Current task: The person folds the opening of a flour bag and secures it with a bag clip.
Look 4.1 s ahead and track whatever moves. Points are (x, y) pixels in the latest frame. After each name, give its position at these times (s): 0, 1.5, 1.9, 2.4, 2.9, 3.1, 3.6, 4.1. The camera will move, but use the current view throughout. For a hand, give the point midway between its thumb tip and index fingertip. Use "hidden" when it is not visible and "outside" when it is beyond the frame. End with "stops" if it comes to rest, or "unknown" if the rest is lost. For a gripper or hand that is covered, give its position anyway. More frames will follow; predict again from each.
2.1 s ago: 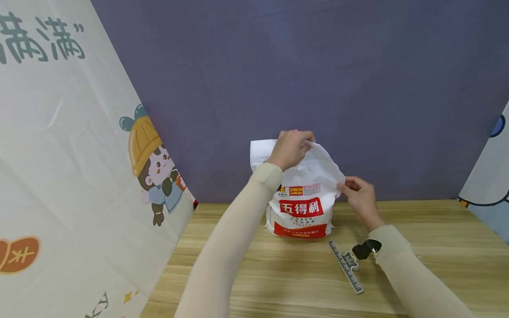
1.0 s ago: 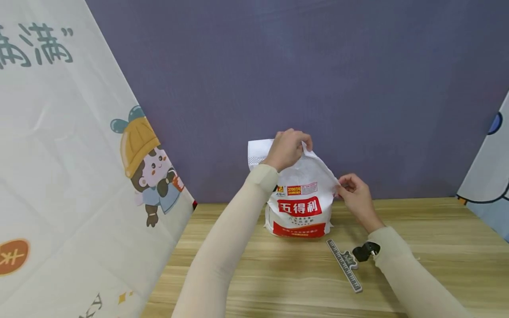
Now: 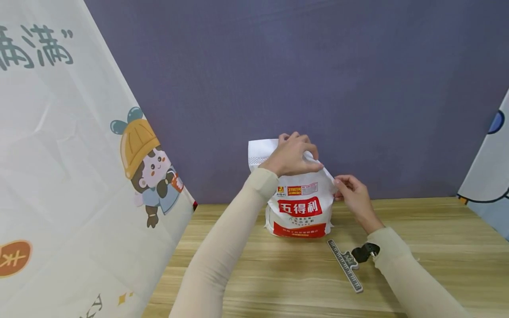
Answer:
left hand: (322, 164) (312, 158) (310, 153) stops
right hand: (339, 180) (321, 170) (323, 169) (329, 178) (333, 182) (335, 184) (338, 187) (343, 191)

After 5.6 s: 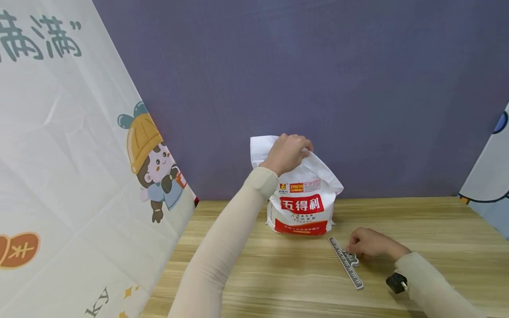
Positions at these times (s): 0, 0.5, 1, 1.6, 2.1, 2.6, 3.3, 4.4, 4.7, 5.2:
long metal bag clip: (348, 262) (347, 262) (349, 256) (348, 240) (347, 218) (349, 199) (349, 190) (342, 171) (339, 166) (333, 162)
right hand: (356, 255) (353, 258) (354, 249) (353, 235) (353, 215) (358, 196) (360, 188) (354, 169) (350, 163) (345, 157)

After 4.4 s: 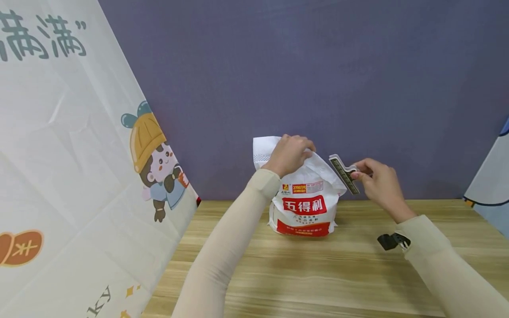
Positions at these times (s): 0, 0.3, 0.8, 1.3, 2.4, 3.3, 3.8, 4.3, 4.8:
long metal bag clip: (345, 174) (342, 169) (336, 165) (333, 164) (330, 168) (327, 171) stops
right hand: (357, 172) (354, 166) (348, 160) (348, 159) (341, 162) (337, 165) stops

